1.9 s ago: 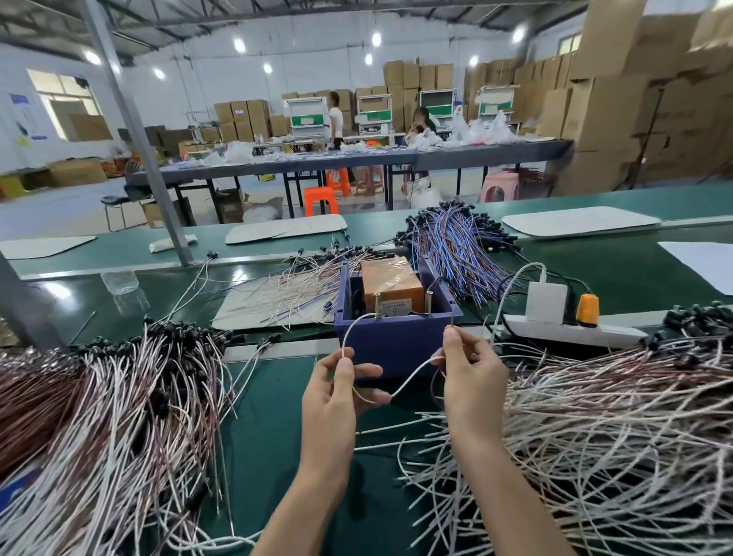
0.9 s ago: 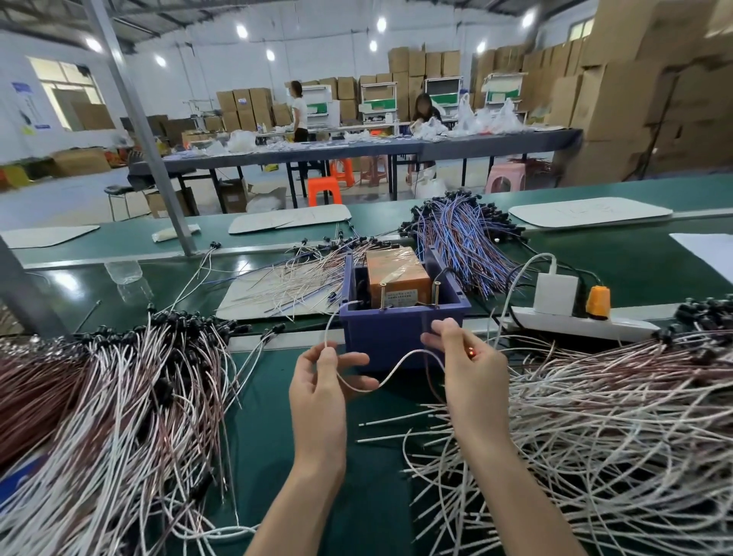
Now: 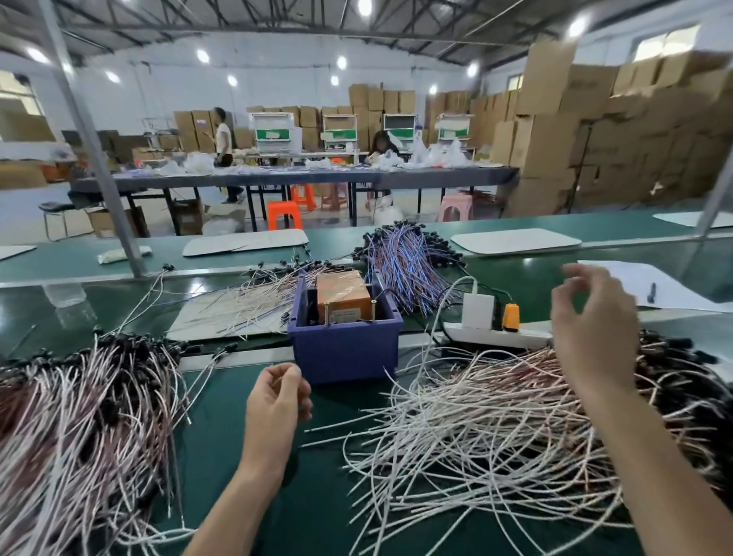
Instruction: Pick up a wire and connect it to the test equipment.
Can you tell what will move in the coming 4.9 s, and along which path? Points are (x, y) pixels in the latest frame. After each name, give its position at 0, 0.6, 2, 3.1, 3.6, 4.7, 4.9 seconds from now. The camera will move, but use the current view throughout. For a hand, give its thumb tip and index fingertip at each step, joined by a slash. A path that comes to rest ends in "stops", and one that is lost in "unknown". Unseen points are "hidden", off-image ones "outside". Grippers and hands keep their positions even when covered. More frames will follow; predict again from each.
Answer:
white and brown wire with black bulb socket: hidden hidden (346, 373) (340, 393) (357, 369) (353, 361) (351, 363)
left hand: (294, 370)/(299, 376) (199, 371)/(201, 376) (342, 375)/(342, 356) (316, 375)/(331, 392) (326, 361)/(325, 391) (331, 360)/(329, 378) (329, 357)/(328, 382)
right hand: (563, 287)/(565, 275) (358, 394)/(353, 377) (357, 381)/(340, 371) (361, 382)/(354, 388) (387, 340)/(379, 355) (373, 339)/(367, 352) (378, 343)/(370, 357)

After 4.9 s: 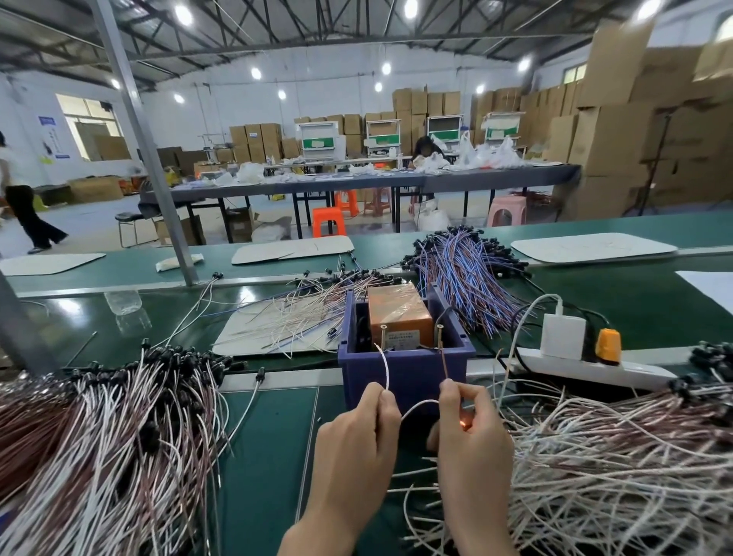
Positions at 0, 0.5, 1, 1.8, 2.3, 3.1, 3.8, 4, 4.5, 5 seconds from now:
white and brown wire with black bulb socket: (417, 405) (416, 416) (627, 408) hidden hidden hidden hidden hidden hidden hidden
white and brown wire with black bulb socket: (243, 417) (243, 417) (243, 417) (243, 417) (267, 405) (422, 443) (374, 420) (365, 455) (311, 506) (352, 512)
left hand: (391, 399)/(388, 427) (358, 400)/(378, 417) (412, 406)/(435, 464) (245, 424)/(234, 415) (276, 385)/(279, 395) (406, 446)/(410, 432) (313, 387)/(341, 383) (288, 402)/(306, 398) (196, 417)/(207, 397) (268, 390)/(285, 386)
right hand: (450, 381)/(439, 396) (490, 383)/(472, 369) outside/(732, 292) (433, 446)/(423, 426) (427, 443)/(413, 424) (469, 407)/(439, 405) (423, 437)/(404, 436) (426, 433)/(401, 440) (370, 494)/(367, 468) (397, 457)/(395, 466)

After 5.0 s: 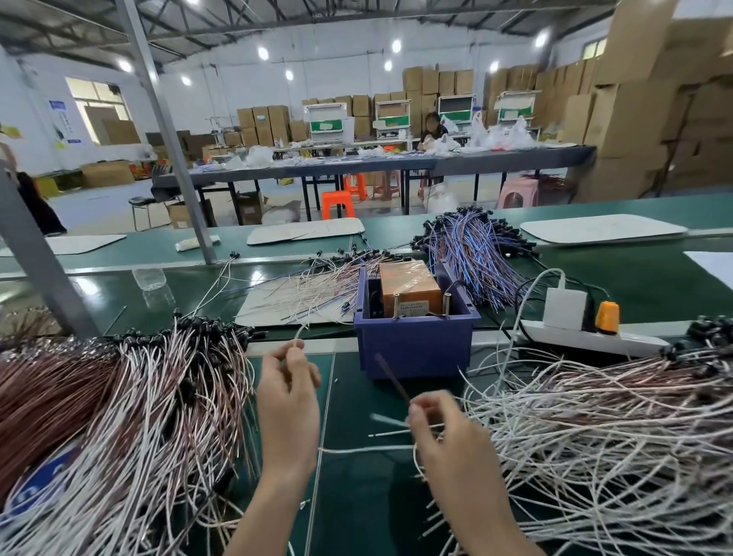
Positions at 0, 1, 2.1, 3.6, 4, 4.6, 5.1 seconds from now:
white and brown wire with black bulb socket: (369, 448) (420, 396) (417, 405) hidden hidden hidden hidden
white and brown wire with black bulb socket: hidden hidden hidden (261, 384) (351, 427) (413, 396) (388, 369)
left hand: (294, 346)/(309, 344) (383, 333)/(393, 336) (312, 347)/(321, 348) (249, 330)/(252, 321) (470, 433)/(481, 409) (414, 408)/(415, 405) (413, 409)/(406, 398)
right hand: (407, 406)/(406, 413) (452, 346)/(449, 353) (536, 325)/(508, 326) (448, 409)/(442, 388) (503, 350)/(469, 345) (516, 360)/(497, 356) (411, 420)/(407, 387)

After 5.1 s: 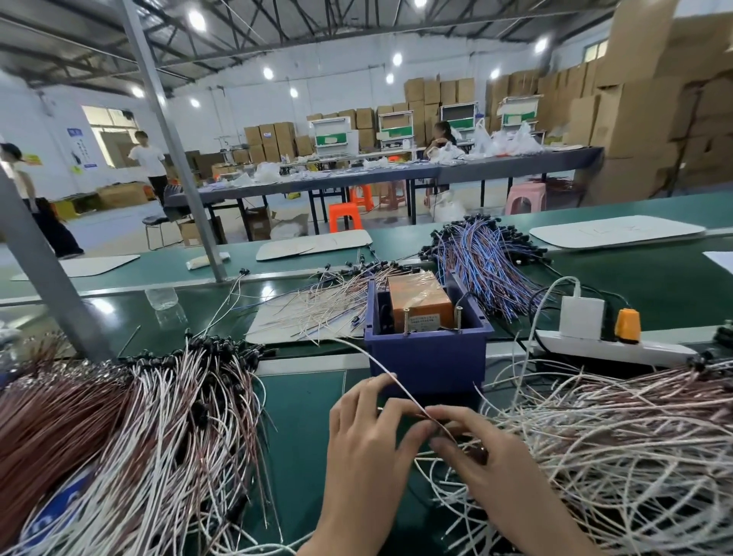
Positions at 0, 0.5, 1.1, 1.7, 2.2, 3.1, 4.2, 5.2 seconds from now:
white and brown wire with black bulb socket: (401, 387) (397, 397) (437, 424) (444, 412) (444, 416) (431, 412) hidden hidden
left hand: (428, 429)/(420, 417) (344, 380)/(359, 379) (364, 384)/(383, 372) (389, 380)/(394, 382) (389, 384)/(395, 386) (352, 386)/(359, 385) (337, 379)/(346, 379) (161, 385)/(156, 390)
right hand: (427, 441)/(421, 407) (448, 420)/(441, 412) (506, 393)/(470, 383) (495, 360)/(488, 354) (482, 361)/(474, 354) (506, 363)/(482, 349) (487, 413)/(482, 396) (495, 424)/(489, 407)

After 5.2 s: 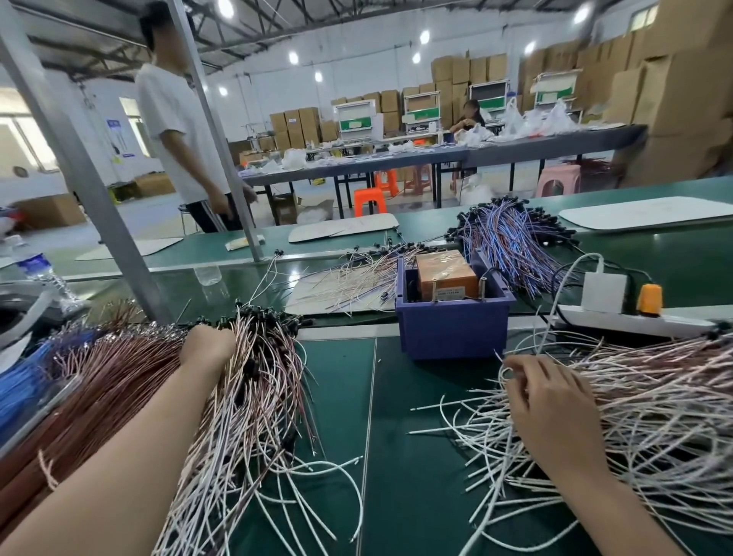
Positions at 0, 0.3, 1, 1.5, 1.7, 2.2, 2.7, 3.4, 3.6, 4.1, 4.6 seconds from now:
white and brown wire with black bulb socket: (234, 344) (234, 319) (475, 371) (441, 326) (446, 334) (452, 356) (455, 335) stops
left hand: (220, 343)/(215, 348) (225, 317)/(224, 321) (460, 365)/(466, 362) (420, 310)/(417, 306) (389, 320)/(406, 329) (374, 326)/(389, 322) (411, 310)/(419, 317) (416, 306)/(421, 314) stops
right hand: (514, 382)/(508, 367) (514, 384)/(509, 368) (568, 314)/(545, 317) (484, 347)/(469, 341) (482, 349)/(470, 347) (519, 339)/(504, 325) (495, 319)/(492, 319) (494, 322)/(491, 322) (495, 322)/(490, 322) (493, 321)/(488, 322) (502, 313)/(496, 314)

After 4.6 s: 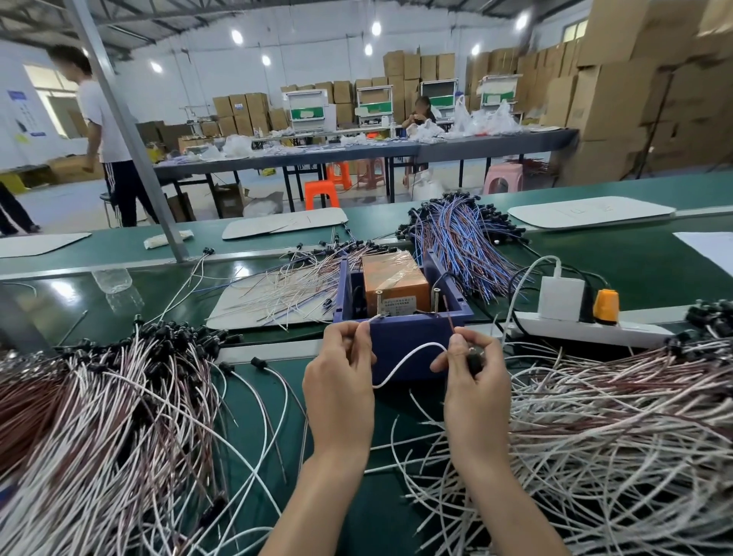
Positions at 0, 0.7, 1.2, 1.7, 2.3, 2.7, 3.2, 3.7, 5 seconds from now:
white and brown wire with black bulb socket: (407, 355) (402, 356) (404, 356) (478, 339) hidden hidden hidden hidden hidden
white and brown wire with black bulb socket: (285, 405) (285, 405) (285, 405) (285, 405) (285, 405) (280, 423) (305, 435) (445, 423) (411, 403)
left hand: (363, 324)/(367, 333) (364, 325)/(363, 339) (362, 323)/(363, 335) (323, 326)/(342, 341) (246, 360)/(240, 374) (278, 392)/(257, 414) (304, 368)/(300, 386) (432, 424)/(434, 415) (308, 348)/(344, 383)
right hand: (459, 333)/(452, 334) (444, 336)/(436, 341) (454, 332)/(438, 332) (672, 253)/(672, 250) (581, 325)/(577, 300) (461, 430)/(456, 398) (472, 428)/(459, 405) (560, 339)/(534, 372) (465, 375)/(443, 359)

